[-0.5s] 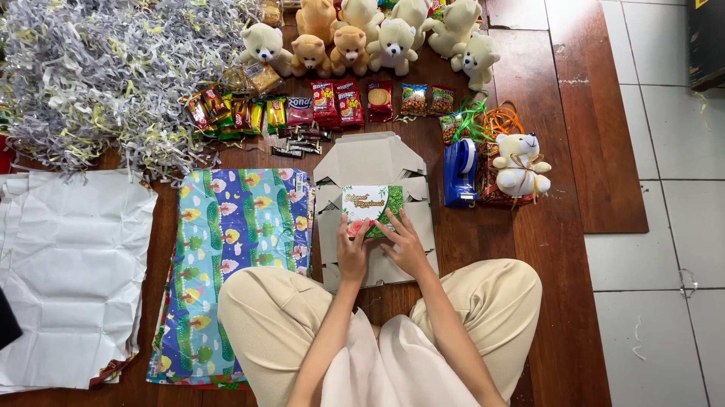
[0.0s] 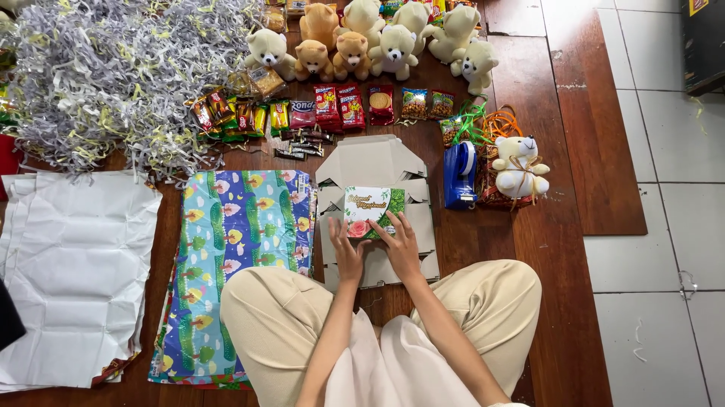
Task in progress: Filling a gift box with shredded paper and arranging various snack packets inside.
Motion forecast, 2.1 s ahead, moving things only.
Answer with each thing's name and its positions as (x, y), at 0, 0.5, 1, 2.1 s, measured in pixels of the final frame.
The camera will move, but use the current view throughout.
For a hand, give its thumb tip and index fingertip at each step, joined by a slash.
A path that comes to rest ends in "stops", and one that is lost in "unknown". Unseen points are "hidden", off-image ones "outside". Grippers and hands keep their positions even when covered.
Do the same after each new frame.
small floral green and white gift box: (375, 213) (375, 214) (375, 209) (373, 151)
left hand: (373, 238)/(348, 217) (370, 242)/(349, 219) (346, 234)/(344, 219) (349, 239)/(340, 222)
right hand: (375, 239)/(369, 222) (382, 240)/(371, 222) (384, 229)/(361, 219) (383, 236)/(384, 218)

